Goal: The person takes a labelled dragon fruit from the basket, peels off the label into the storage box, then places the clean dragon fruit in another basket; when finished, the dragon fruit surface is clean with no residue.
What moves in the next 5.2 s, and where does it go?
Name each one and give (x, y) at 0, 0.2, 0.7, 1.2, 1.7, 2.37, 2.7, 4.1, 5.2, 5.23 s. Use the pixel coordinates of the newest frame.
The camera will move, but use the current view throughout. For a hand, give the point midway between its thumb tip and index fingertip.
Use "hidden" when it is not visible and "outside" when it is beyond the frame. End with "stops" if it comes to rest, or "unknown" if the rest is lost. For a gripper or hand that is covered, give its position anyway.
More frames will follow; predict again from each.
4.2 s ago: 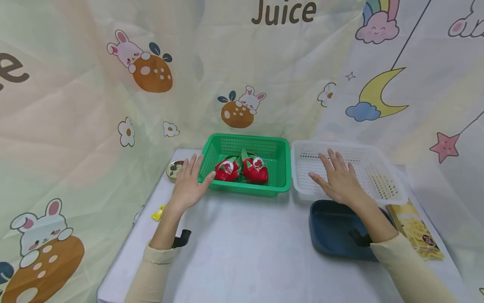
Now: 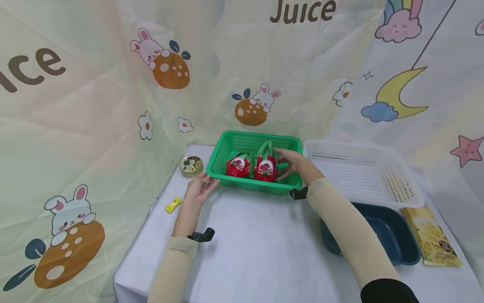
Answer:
red dragon fruit: (265, 169) (266, 169) (262, 169) (263, 169) (267, 169) (264, 167) (265, 166) (276, 170) (278, 216) (278, 217)
round fruit label sticker: (265, 167) (266, 167) (263, 165) (264, 167) (268, 169) (261, 165) (262, 163) (275, 170) (279, 218) (279, 219)
right hand: (277, 154) (277, 154) (274, 155) (273, 150) (280, 146) (278, 155) (280, 154) (290, 153) (289, 195) (288, 196)

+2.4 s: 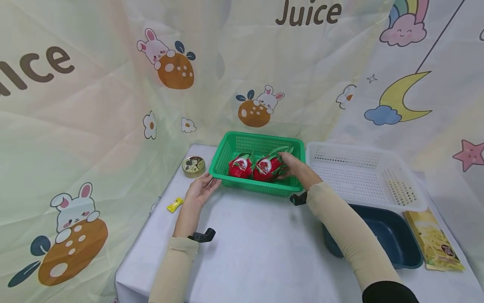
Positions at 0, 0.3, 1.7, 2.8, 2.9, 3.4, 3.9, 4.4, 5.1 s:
red dragon fruit: (267, 168) (268, 167) (279, 171) (281, 217) (281, 218) (279, 234) (278, 233) stops
round fruit label sticker: (264, 166) (265, 164) (278, 171) (282, 219) (282, 220) (278, 237) (277, 235) (273, 234) (273, 234)
left hand: (213, 174) (213, 174) (212, 175) (213, 174) (213, 174) (213, 174) (213, 175) (230, 183) (259, 203)
right hand: (281, 156) (283, 155) (294, 154) (292, 197) (291, 198) (288, 214) (287, 214) (291, 206) (294, 212)

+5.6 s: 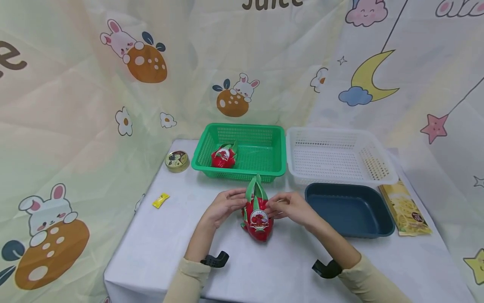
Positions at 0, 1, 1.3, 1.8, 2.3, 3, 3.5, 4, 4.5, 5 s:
round fruit label sticker: (259, 220) (259, 221) (259, 221) (260, 221) (261, 220) (263, 215) (264, 197) (274, 196) (287, 191) (311, 196)
right hand: (270, 206) (268, 211) (268, 214) (266, 215) (268, 214) (268, 211) (272, 195) (283, 192) (300, 187) (322, 190)

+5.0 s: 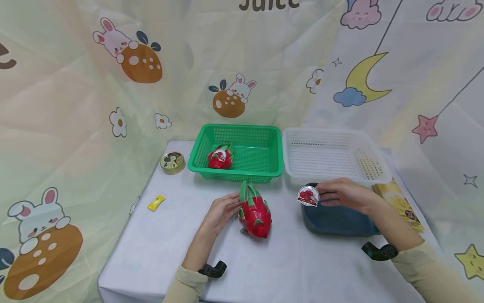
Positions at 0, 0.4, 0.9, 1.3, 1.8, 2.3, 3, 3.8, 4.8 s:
round fruit label sticker: (309, 196) (318, 199) (316, 204) (314, 208) stops
right hand: (319, 190) (324, 192) (320, 197) (319, 202) (320, 205) (323, 207) (322, 194) (287, 201) (264, 209)

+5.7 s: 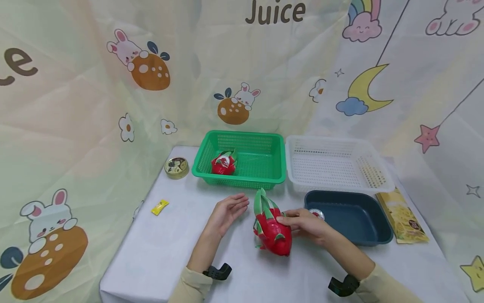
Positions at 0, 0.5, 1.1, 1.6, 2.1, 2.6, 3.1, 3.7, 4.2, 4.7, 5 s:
red dragon fruit: (273, 231) (287, 206) (307, 189) (315, 171) (317, 164) (310, 165) (305, 168) stops
left hand: (243, 198) (245, 199) (251, 199) (268, 202) (288, 190) (292, 182) (291, 181) (291, 182) (290, 184) (277, 188) (266, 188)
right hand: (281, 218) (298, 199) (319, 177) (331, 162) (328, 153) (319, 155) (314, 159) (317, 161) (321, 151) (310, 138) (294, 138)

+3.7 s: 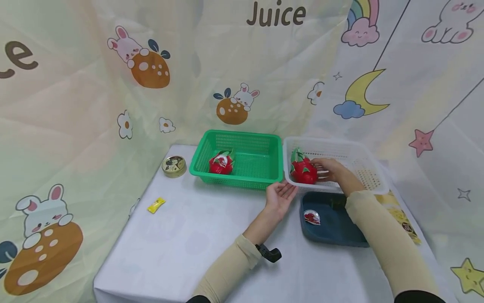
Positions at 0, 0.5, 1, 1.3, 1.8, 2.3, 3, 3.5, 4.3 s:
left hand: (288, 183) (287, 184) (274, 188) (263, 188) (238, 189) (213, 186) (193, 180) stops
right hand: (314, 163) (318, 153) (308, 140) (292, 139) (267, 145) (245, 155) (233, 158) stops

